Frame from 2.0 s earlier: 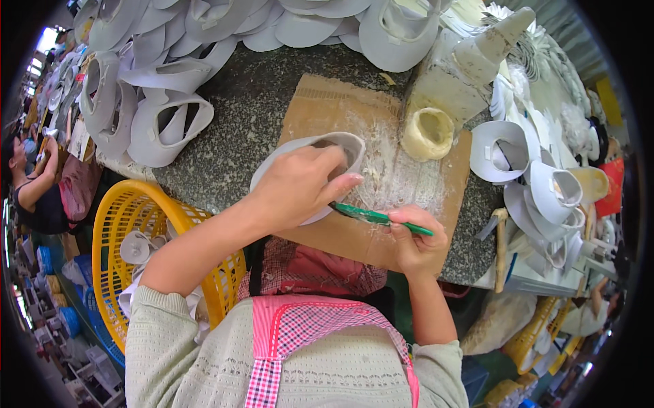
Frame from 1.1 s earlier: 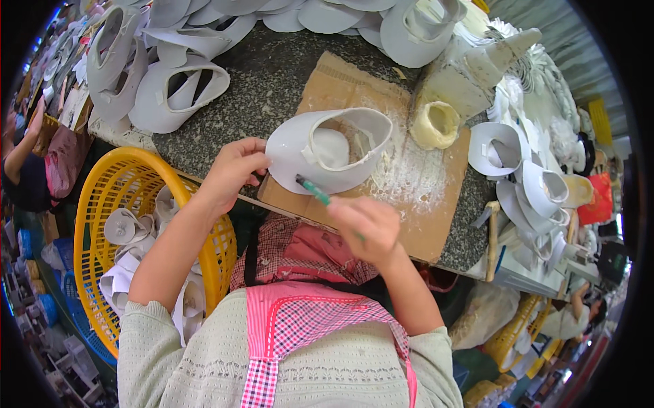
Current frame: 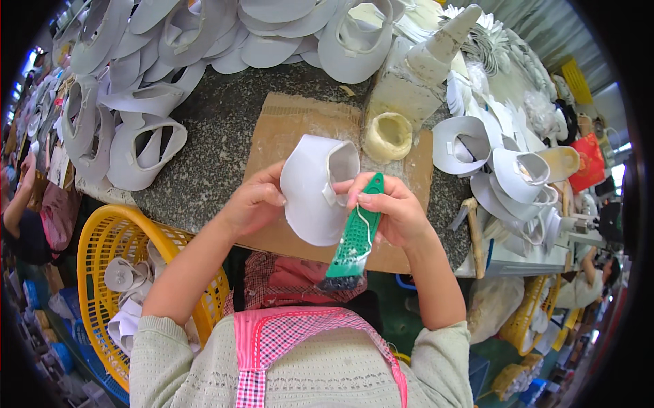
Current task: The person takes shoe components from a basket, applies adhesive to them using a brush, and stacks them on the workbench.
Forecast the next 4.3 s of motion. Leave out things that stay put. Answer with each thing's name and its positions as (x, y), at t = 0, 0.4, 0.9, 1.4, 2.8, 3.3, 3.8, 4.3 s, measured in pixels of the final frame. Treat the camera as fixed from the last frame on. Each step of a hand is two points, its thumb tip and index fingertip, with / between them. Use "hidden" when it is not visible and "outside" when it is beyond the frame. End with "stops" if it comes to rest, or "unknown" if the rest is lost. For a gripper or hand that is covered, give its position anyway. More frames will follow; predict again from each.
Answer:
green glue brush: (358, 233) (405, 138) (361, 174) (338, 171) (402, 145) (296, 181) (267, 213) (264, 211)
white shoe upper: (319, 189) (277, 138) (296, 122) (290, 135) (274, 184) (271, 189) (268, 191) (272, 195)
left hand: (284, 198)/(304, 179) (218, 132)/(240, 114) (265, 102)/(282, 87) (266, 101)/(289, 81) (257, 241)/(265, 222) (264, 245)/(268, 231) (264, 257)/(265, 235) (262, 261)/(266, 243)
right hand: (369, 198)/(359, 200) (429, 138)/(429, 132) (380, 179)/(380, 171) (361, 168)/(357, 162) (426, 149)/(428, 142) (322, 181)/(315, 174) (286, 211)/(278, 209) (291, 217)/(279, 216)

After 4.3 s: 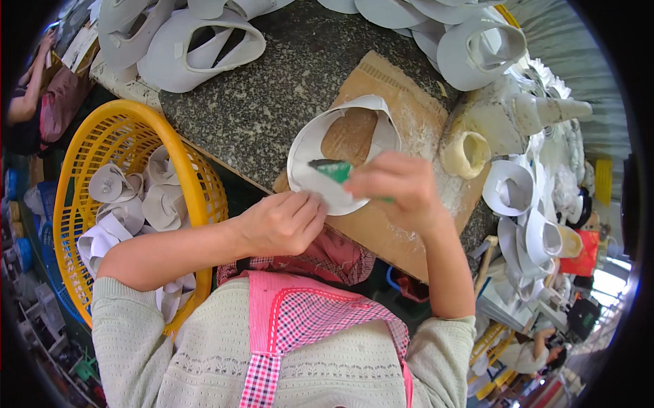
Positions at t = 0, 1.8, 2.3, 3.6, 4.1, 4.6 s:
green glue brush: (347, 174) (430, 172) (438, 176) (489, 202) (407, 181) (496, 171)
white shoe upper: hidden hidden (168, 168) (370, 158) (348, 158) (383, 129)
right hand: (374, 193)/(366, 188) (465, 183)/(468, 161) (473, 187)/(465, 167) (502, 207)/(503, 201) (419, 179)/(417, 170) (494, 180)/(496, 172)

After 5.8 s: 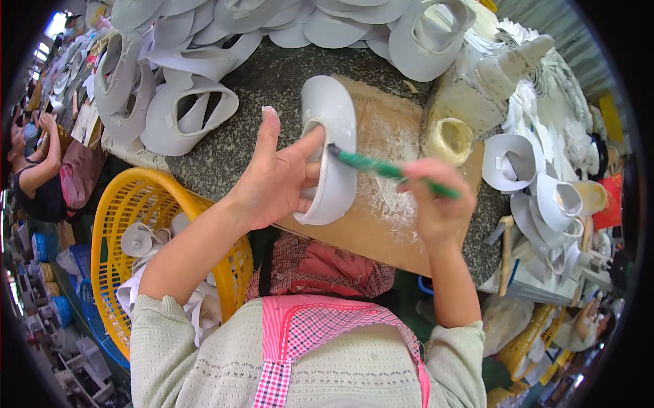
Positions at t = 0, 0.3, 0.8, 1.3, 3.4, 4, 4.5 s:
green glue brush: (388, 170) (477, 176) (482, 191) (431, 178) (381, 235) (382, 252) (470, 148)
white shoe upper: (327, 150) (340, 150) (337, 169) (366, 172) (373, 174) (380, 188) (351, 106)
left hand: (266, 107)/(326, 137) (324, 104)/(340, 139) (341, 206)/(358, 173) (305, 102)/(364, 128) (324, 198)/(348, 180) (328, 209)/(359, 176) (290, 112)/(301, 105)
right hand: (398, 188)/(400, 176) (483, 181)/(486, 173) (500, 193)/(501, 186) (420, 217)/(420, 213) (409, 206)/(394, 208) (404, 224)/(393, 229) (486, 150)/(485, 144)

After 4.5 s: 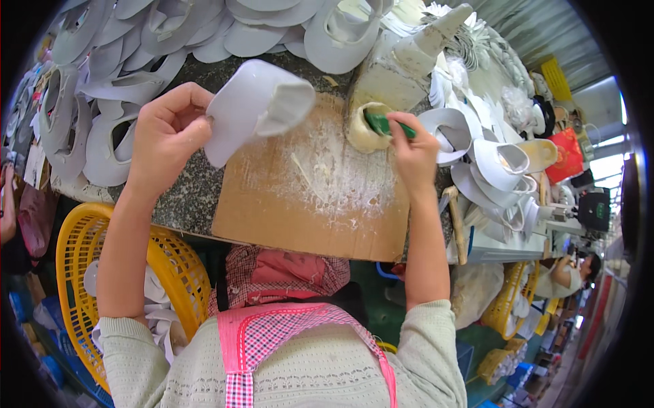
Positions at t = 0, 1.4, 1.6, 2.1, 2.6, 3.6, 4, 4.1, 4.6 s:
green glue brush: (388, 125) (367, 166) (317, 138) (304, 162) (383, 127) (242, 164) (275, 197) (271, 161) (331, 232)
white shoe upper: (255, 108) (272, 149) (290, 144) (262, 155) (254, 162) (251, 171) (250, 173) (253, 170) (140, 48)
left hand: (200, 125)/(210, 117) (287, 224)/(286, 213) (293, 227)/(288, 218) (261, 226)/(262, 215) (239, 225)/(253, 206) (244, 237)/(245, 226) (245, 239)/(245, 227) (245, 236)/(247, 223) (100, 38)/(108, 20)
right hand: (406, 123)/(404, 118) (391, 161)/(387, 153) (319, 134)/(318, 131) (313, 139)/(311, 140) (409, 126)/(408, 121) (263, 174)/(251, 172) (283, 190)/(272, 184) (281, 176)/(272, 168) (358, 205)/(352, 204)

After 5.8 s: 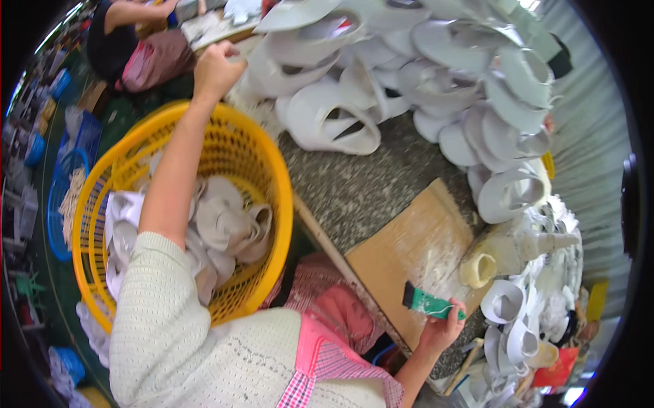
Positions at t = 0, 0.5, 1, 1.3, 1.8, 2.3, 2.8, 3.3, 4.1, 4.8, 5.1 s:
green glue brush: (431, 304) (430, 292) (429, 300) (431, 306) (368, 293) (420, 298) (433, 331) (511, 293) (439, 275) (499, 288) (487, 312)
white shoe upper: hidden hidden (216, 213) (247, 203) (336, 297) (410, 243) (442, 265) (423, 242) (413, 241) (459, 212) (422, 236)
white shoe upper: hidden (220, 219) (192, 195) (220, 153) (340, 229) (177, 180) hidden hidden hidden hidden hidden
left hand: (240, 61)/(233, 52) (241, 216)/(231, 220) (202, 160)/(197, 168) (185, 110)/(212, 144) (318, 103)/(340, 171) (169, 184)/(168, 172) (401, 269)/(428, 261) (386, 239)/(405, 238) (385, 250)/(400, 245) (431, 227)/(430, 217) (427, 253)/(419, 243)
right hand: (458, 308)/(453, 302) (461, 296)/(456, 288) (457, 304)/(455, 296) (458, 310)/(454, 303) (380, 259)/(370, 220) (442, 270)/(440, 265) (458, 307)/(458, 290) (521, 297)/(524, 294) (445, 280)/(447, 273) (506, 295)/(510, 290) (500, 316)/(500, 313)

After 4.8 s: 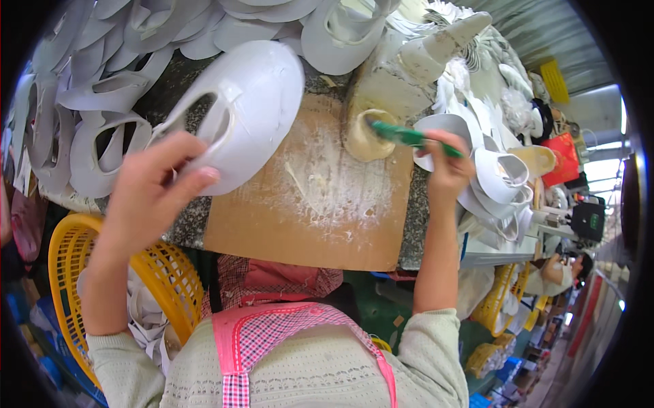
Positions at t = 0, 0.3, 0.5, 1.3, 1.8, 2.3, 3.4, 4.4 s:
green glue brush: (411, 138) (419, 173) (341, 173) (397, 137) (425, 179) (431, 180) (337, 207) (338, 228)
white shoe upper: (237, 117) (244, 169) (248, 170) (244, 151) (259, 124) (243, 112) (277, 173) (263, 160)
left hand: (208, 174)/(205, 161) (259, 186)/(257, 173) (230, 157)/(260, 165) (264, 148)/(260, 157) (273, 133)/(273, 104) (242, 130)/(254, 98) (202, 135)/(289, 138) (223, 168)/(227, 162)
right hand: (428, 140)/(429, 130) (441, 168)/(439, 163) (370, 176)/(371, 165) (425, 143)/(426, 135) (450, 178)/(449, 170) (458, 186)/(455, 178) (373, 221)/(371, 212) (357, 229)/(362, 221)

